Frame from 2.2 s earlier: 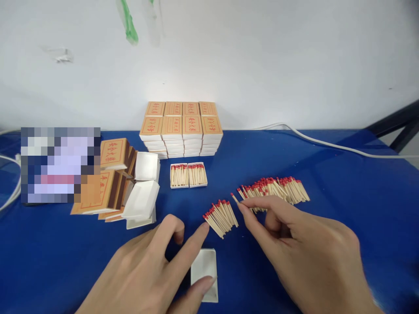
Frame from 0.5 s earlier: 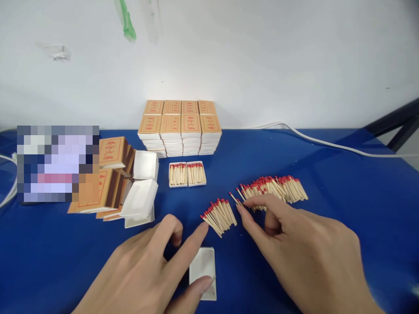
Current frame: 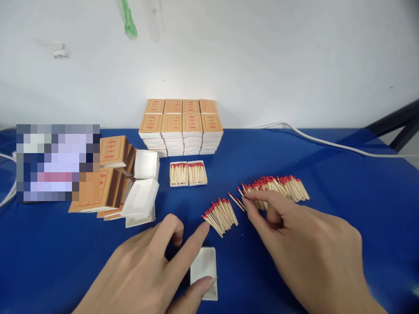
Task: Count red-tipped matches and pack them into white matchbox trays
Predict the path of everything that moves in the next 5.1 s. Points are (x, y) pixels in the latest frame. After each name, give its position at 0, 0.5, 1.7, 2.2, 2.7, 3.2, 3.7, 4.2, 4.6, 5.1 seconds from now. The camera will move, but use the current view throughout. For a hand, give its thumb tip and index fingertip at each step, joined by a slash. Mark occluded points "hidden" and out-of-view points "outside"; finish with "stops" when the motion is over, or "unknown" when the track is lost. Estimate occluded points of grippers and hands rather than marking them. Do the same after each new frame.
few red-tipped matches: (237, 201) (240, 203) (234, 199) (238, 204) (239, 202) (238, 205) (238, 202) (228, 210) (227, 210) hidden
left hand: (207, 271)/(209, 226) (207, 273)/(210, 228) (204, 274)/(207, 230) (200, 279)/(203, 234) (200, 275)/(205, 234) (199, 278)/(204, 233) (199, 277)/(204, 234) (201, 273)/(206, 228) (202, 273)/(206, 228) (203, 268)/(207, 222)
right hand: (258, 197)/(251, 198) (266, 204)/(258, 210) (252, 201)/(249, 205) (261, 208)/(256, 216) (259, 206)/(254, 209) (257, 207)/(251, 210) (259, 208)/(255, 210) (247, 213)/(242, 223) (248, 213)/(240, 222) (262, 200)/(262, 200)

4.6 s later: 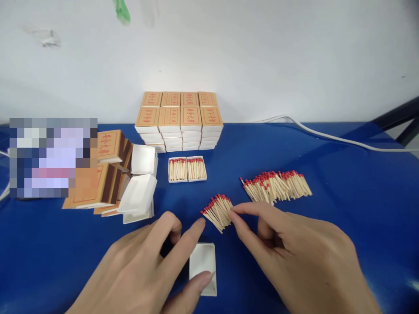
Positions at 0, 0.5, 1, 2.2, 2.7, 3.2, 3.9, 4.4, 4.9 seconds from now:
few red-tipped matches: hidden hidden hidden (245, 193) (236, 197) (229, 203) hidden hidden hidden
left hand: (201, 268)/(205, 224) (201, 264)/(206, 218) (207, 263)/(209, 215) (199, 269)/(198, 222) (204, 269)/(200, 223) stops
right hand: (248, 209)/(240, 218) (262, 196)/(263, 195) (260, 196)/(260, 195) (262, 197)/(258, 200) (245, 202)/(249, 214) (238, 202)/(240, 212) (255, 197)/(255, 203) (259, 194)/(254, 193) (256, 194)/(257, 193)

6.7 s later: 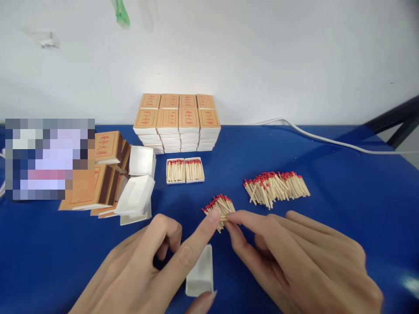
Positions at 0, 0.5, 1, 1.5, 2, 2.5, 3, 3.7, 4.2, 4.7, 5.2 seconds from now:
few red-tipped matches: (224, 218) (230, 208) (236, 203) (235, 207) hidden hidden hidden hidden hidden hidden hidden
right hand: (235, 224)/(234, 217) (242, 211)/(240, 216) (238, 202)/(247, 221) (247, 200)/(249, 218) (245, 201)/(249, 216) (237, 203)/(244, 209) (212, 210)/(240, 196) (221, 218)/(221, 204) (226, 224)/(228, 199) (225, 218)/(230, 205) (223, 213)/(225, 205)

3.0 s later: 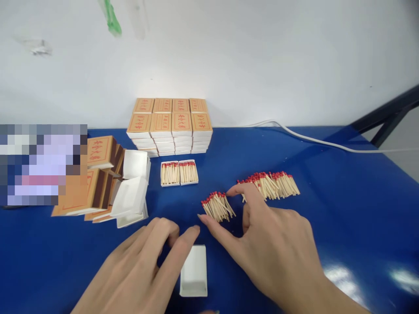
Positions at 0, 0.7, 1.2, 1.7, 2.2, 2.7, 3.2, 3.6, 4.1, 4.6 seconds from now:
small pile of red-tipped matches: (218, 207) (215, 214) (215, 214) (211, 214) (210, 214) (210, 223) (206, 228) stops
small bunch of red-tipped matches: hidden hidden hidden hidden hidden hidden (216, 206) (216, 204) (199, 256) (197, 261)
left hand: (198, 290)/(195, 231) (192, 281)/(189, 230) (194, 310)/(190, 232) (187, 287)/(189, 249) (203, 264)/(195, 236) (193, 281)/(192, 256) (190, 269)/(194, 246) (188, 270)/(191, 251) (193, 267)/(187, 259) (191, 267)/(184, 263)
right hand: (205, 212)/(233, 197) (214, 219)/(215, 205) (219, 224)/(221, 200) (218, 219)/(223, 206) (216, 214)/(218, 206) (215, 212)/(221, 211) (222, 204)/(228, 211) (220, 202)/(227, 208) (217, 253)/(216, 263) (205, 256)/(211, 268)

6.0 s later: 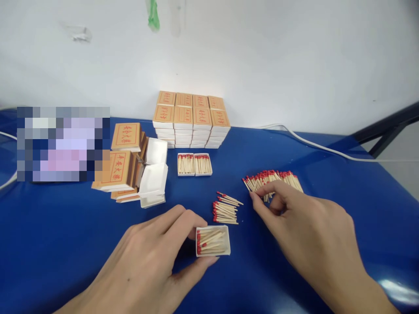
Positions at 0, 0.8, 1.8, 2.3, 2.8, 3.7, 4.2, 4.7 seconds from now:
left hand: (207, 248)/(202, 236) (203, 239)/(201, 232) (199, 249)/(203, 230) (203, 251)/(200, 239) (199, 243)/(197, 237) (197, 247)/(201, 233) (201, 246)/(203, 238) (202, 250)/(204, 240)
right hand: (261, 193)/(263, 201) (236, 232)/(223, 232) (238, 195)/(243, 203) (215, 238)/(215, 244) (224, 229)/(223, 237) (234, 209)/(232, 213) (239, 204)/(236, 216) (239, 209)/(237, 215)

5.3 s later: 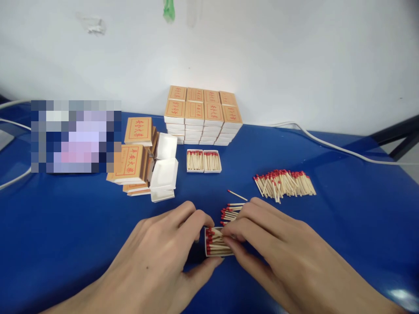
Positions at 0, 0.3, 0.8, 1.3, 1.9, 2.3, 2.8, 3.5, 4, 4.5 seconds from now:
white matchbox tray: (219, 242) (220, 241) (224, 244) (233, 266) (233, 261) (233, 260) (227, 245) (225, 241) (218, 243) (219, 240)
small pile of red-tipped matches: (231, 213) (231, 213) (231, 213) (231, 213) (236, 217) (234, 210) (237, 210) (224, 238) (217, 241) (218, 239)
left hand: (212, 244)/(209, 239) (212, 245)/(210, 236) (211, 247)/(211, 241) (216, 271)/(229, 250) (223, 261)/(233, 229) (221, 263)/(232, 234) (215, 248)/(223, 236) (217, 246)/(220, 234) (214, 245)/(212, 241) (212, 245)/(212, 237)
right hand: (235, 235)/(229, 254) (241, 238)/(236, 253) (257, 206)/(249, 199) (246, 192)/(242, 195) (242, 216)/(242, 215) (243, 210)/(243, 216) (247, 216)/(246, 218) (264, 240)/(248, 248) (245, 243)/(236, 256) (233, 237)/(236, 253)

